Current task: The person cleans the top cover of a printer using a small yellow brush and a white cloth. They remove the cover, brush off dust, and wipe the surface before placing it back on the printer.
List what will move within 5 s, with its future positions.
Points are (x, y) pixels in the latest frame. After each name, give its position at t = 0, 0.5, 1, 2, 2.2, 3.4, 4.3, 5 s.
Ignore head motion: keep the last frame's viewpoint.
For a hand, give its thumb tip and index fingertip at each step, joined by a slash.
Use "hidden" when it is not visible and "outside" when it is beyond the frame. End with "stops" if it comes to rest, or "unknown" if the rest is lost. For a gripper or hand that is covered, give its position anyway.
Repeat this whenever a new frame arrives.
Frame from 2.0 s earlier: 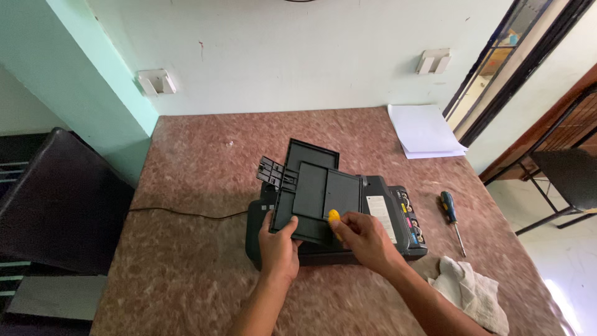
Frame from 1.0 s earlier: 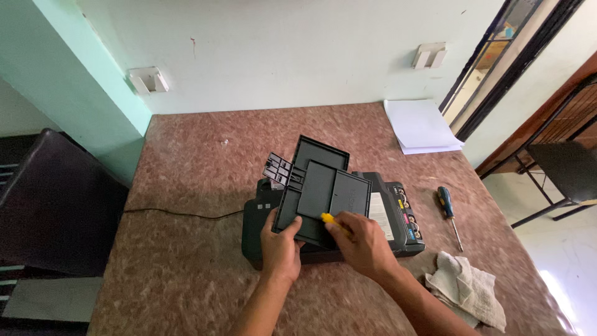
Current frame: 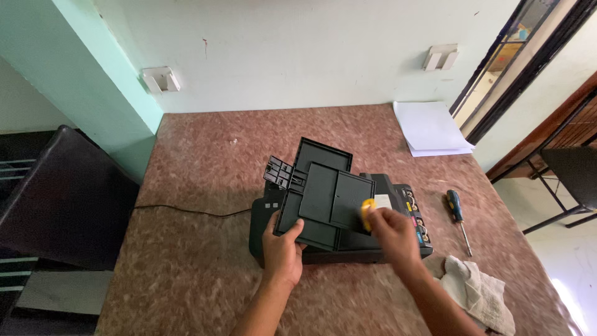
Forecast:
black plastic printer cover with extending tray: (320, 194) (324, 192) (327, 191) (341, 196) stops
small yellow brush: (368, 210) (319, 224) (321, 220) (319, 224) (327, 220) (328, 205) (331, 194) (337, 184)
left hand: (300, 218)/(297, 207) (305, 219)/(301, 208) (304, 227)/(301, 206) (320, 235)/(324, 222) stops
right hand: (370, 209)/(364, 222) (319, 228)/(327, 229) (322, 226)/(333, 228) (322, 232)/(329, 241) (326, 224)/(324, 238) (331, 204)/(327, 216) (333, 194)/(329, 208) (341, 183)/(335, 196)

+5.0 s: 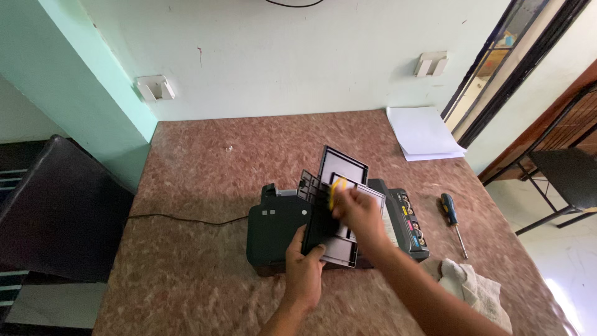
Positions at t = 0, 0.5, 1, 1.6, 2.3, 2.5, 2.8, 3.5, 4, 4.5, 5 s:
black plastic printer cover with extending tray: (340, 205) (341, 204) (332, 198) (328, 200) (339, 242) (337, 239) (349, 247) (346, 249) (346, 250) (328, 242) (323, 239)
small yellow brush: (336, 189) (355, 164) (324, 202) (329, 202) (308, 211) (320, 205) (313, 209) (313, 212) (300, 214) (337, 204) (348, 205)
left hand: (322, 245)/(324, 226) (322, 243)/(317, 222) (316, 236)/(315, 217) (306, 227)/(304, 214) (307, 220)/(312, 218) (302, 217)/(309, 221) (314, 223)/(318, 226) (310, 225)/(315, 226) (309, 226)/(313, 229) (293, 219)/(296, 230) (286, 220)/(292, 224)
right hand: (340, 189)/(335, 201) (361, 163)/(355, 174) (328, 204)/(325, 218) (331, 203)/(328, 215) (317, 211)/(318, 212) (329, 207)/(328, 208) (324, 210)/(324, 211) (322, 213)/(325, 216) (309, 218)/(311, 221) (344, 204)/(345, 206) (354, 205)/(354, 207)

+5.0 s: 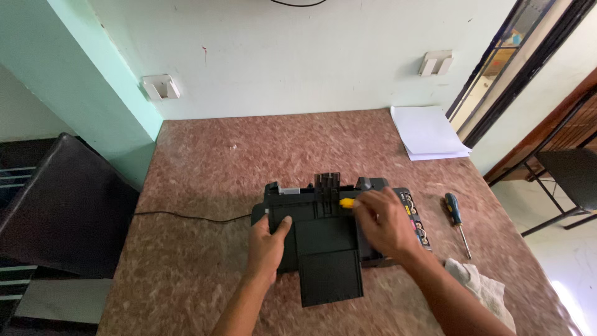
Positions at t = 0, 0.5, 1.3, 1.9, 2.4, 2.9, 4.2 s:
black plastic printer cover with extending tray: (325, 238) (324, 235) (334, 243) (339, 246) (330, 235) (333, 239) (336, 239)
small yellow brush: (349, 203) (335, 220) (349, 195) (349, 194) (350, 208) (368, 197) (370, 189)
left hand: (288, 218)/(293, 222) (288, 216)/(293, 218) (297, 222)/(305, 223) (302, 224)/(307, 224) (293, 217)/(296, 226) (292, 219)/(299, 217) (296, 217)/(302, 220)
right hand: (355, 203)/(355, 206) (340, 219)/(343, 229) (353, 196)/(353, 206) (356, 192)/(356, 201) (355, 210)/(355, 222) (371, 194)/(372, 198) (376, 187)/(375, 195)

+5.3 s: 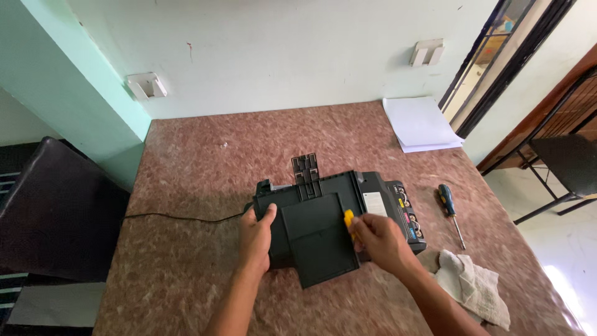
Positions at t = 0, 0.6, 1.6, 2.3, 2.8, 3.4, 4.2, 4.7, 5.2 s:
black plastic printer cover with extending tray: (313, 222) (300, 216) (309, 218) (304, 210) (304, 214) (322, 213) (318, 214) (314, 212) (321, 219)
small yellow brush: (350, 221) (353, 218) (340, 205) (337, 210) (346, 213) (370, 228) (368, 215) (376, 213) (340, 227)
left hand: (273, 205)/(280, 207) (253, 205)/(251, 209) (265, 207)/(271, 206) (263, 197)/(269, 204) (263, 201)/(268, 202) (280, 198)/(284, 196) (278, 197)/(282, 199) (275, 201)/(257, 180) (281, 207)/(278, 191)
right hand: (354, 220)/(353, 231) (358, 218)/(354, 232) (345, 206)/(344, 221) (341, 205)/(342, 219) (351, 212)/(351, 224) (374, 231)/(371, 242) (370, 216)/(367, 226) (381, 215)/(374, 223) (344, 230)/(344, 238)

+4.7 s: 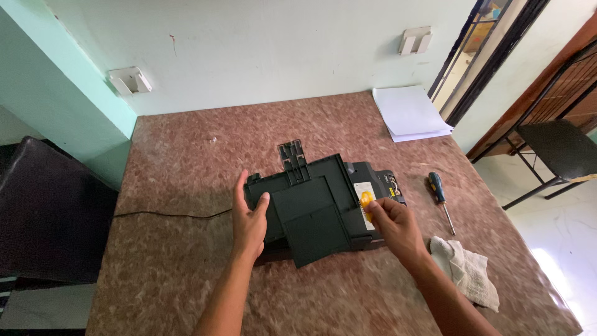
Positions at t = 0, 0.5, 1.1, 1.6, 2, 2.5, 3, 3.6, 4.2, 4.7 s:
black plastic printer cover with extending tray: (305, 204) (312, 211) (318, 222) (316, 220) (322, 225) (317, 222) (318, 220) (315, 226) (320, 229) (321, 232)
small yellow brush: (367, 203) (331, 219) (323, 204) (350, 190) (325, 204) (357, 183) (360, 183) (361, 184) (342, 192) (344, 194)
left hand: (265, 195)/(246, 174) (272, 201)/(268, 185) (284, 203)/(282, 184) (280, 202)/(277, 183) (288, 205)/(286, 185) (280, 203)/(278, 184) (280, 203)/(277, 184) (278, 208)/(276, 189) (284, 209)/(282, 190) (285, 211)/(283, 192)
right hand: (371, 204)/(365, 213) (335, 221)/(336, 229) (328, 206)/(330, 205) (355, 193)/(357, 192) (332, 206)/(335, 207) (362, 186)/(363, 196) (365, 186)/(364, 196) (362, 186)/(362, 194) (345, 195)/(348, 190) (346, 197)/(348, 192)

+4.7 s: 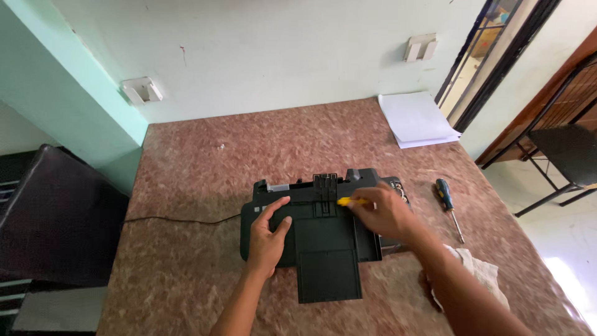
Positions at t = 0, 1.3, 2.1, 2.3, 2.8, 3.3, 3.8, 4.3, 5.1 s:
black plastic printer cover with extending tray: (326, 239) (316, 235) (322, 235) (327, 238) (327, 238) (317, 229) (316, 222) (307, 223) (310, 219)
small yellow brush: (349, 202) (383, 182) (354, 201) (346, 203) (347, 202) (360, 194) (347, 201) (342, 216) (377, 203)
left hand: (290, 218)/(289, 199) (281, 216)/(279, 197) (287, 216)/(286, 196) (293, 216)/(292, 197) (291, 216)/(290, 197) (279, 213)/(276, 195) (277, 211)/(271, 194) (269, 207)/(263, 189) (271, 210)/(265, 192)
right hand: (351, 204)/(353, 200) (390, 180)/(384, 188) (359, 208)/(358, 203) (348, 207)/(354, 203) (353, 205)/(353, 201) (366, 198)/(369, 198) (351, 205)/(355, 209) (346, 216)/(352, 218) (374, 210)/(379, 210)

